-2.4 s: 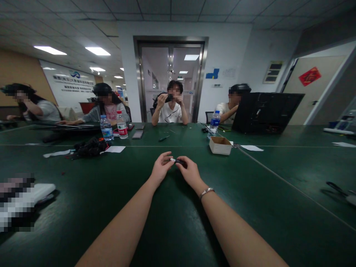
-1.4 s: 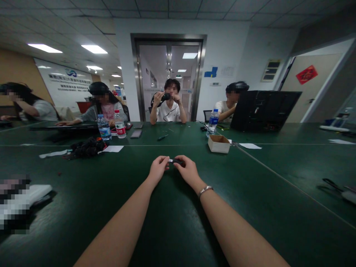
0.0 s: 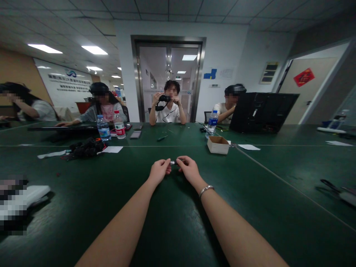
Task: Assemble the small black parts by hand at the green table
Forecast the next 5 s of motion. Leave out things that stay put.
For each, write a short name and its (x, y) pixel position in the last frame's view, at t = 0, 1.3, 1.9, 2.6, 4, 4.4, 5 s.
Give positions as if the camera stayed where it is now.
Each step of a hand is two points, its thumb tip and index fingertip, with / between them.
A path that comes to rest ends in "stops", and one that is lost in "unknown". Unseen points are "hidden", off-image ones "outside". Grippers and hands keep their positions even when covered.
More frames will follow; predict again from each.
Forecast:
right hand: (177, 160)/(177, 159) (176, 160)/(177, 160) (176, 160)/(177, 160) (176, 160)/(176, 159) (176, 168)/(172, 163) stops

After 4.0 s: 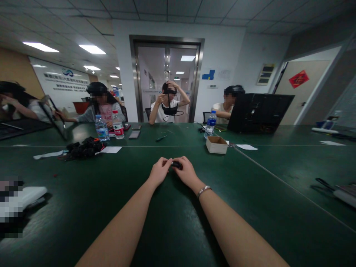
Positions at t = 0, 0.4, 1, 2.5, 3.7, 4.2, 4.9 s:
small round metal cap: hidden hidden hidden hidden hidden (248, 177) (274, 181)
left hand: (171, 160)/(170, 165) (172, 162)/(171, 163) (173, 161)/(171, 161) (172, 161)/(171, 162) (172, 167)/(168, 159) (63, 197)/(66, 190) (67, 196)/(74, 193)
right hand: (175, 168)/(172, 163) (175, 167)/(172, 163) (175, 167)/(172, 163) (174, 168)/(171, 164) (175, 167)/(171, 165) (236, 175)/(235, 170) (257, 176)/(261, 177)

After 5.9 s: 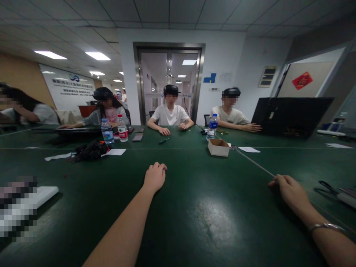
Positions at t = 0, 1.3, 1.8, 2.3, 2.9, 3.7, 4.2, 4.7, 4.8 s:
small round metal cap: hidden hidden (251, 175) (251, 175) (251, 175) hidden hidden (282, 185) (286, 195)
right hand: (277, 175)/(273, 181) (247, 167)/(242, 165) unknown

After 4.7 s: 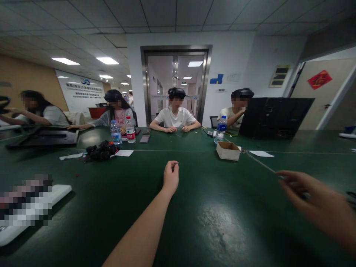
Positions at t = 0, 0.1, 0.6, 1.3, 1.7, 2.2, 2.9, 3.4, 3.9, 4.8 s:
small round metal cap: (306, 195) (311, 207) stops
left hand: (176, 165)/(178, 163) (177, 165)/(178, 163) (176, 165)/(177, 163) (183, 168)/(182, 165) (185, 170)/(184, 167) (185, 167)/(182, 168) (183, 162)/(179, 171) (182, 163)/(178, 172) (182, 165)/(180, 164) (180, 165)/(180, 168)
right hand: (264, 185)/(261, 178) (237, 185)/(233, 182) (176, 176)/(177, 174) (187, 176)/(185, 171) (189, 175)/(186, 170) (188, 174)/(186, 168) (189, 173)/(184, 168) (188, 173)/(184, 168) (187, 172)/(184, 167) (189, 168)/(188, 166)

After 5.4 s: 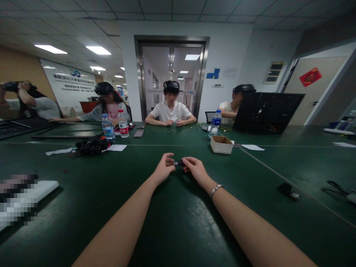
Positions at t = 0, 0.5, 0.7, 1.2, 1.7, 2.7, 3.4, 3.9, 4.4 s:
left hand: (176, 165)/(173, 156) (176, 168)/(175, 160) (178, 163)/(176, 165) (178, 162)/(176, 167) (178, 161)/(176, 170) (179, 162)/(179, 168) stops

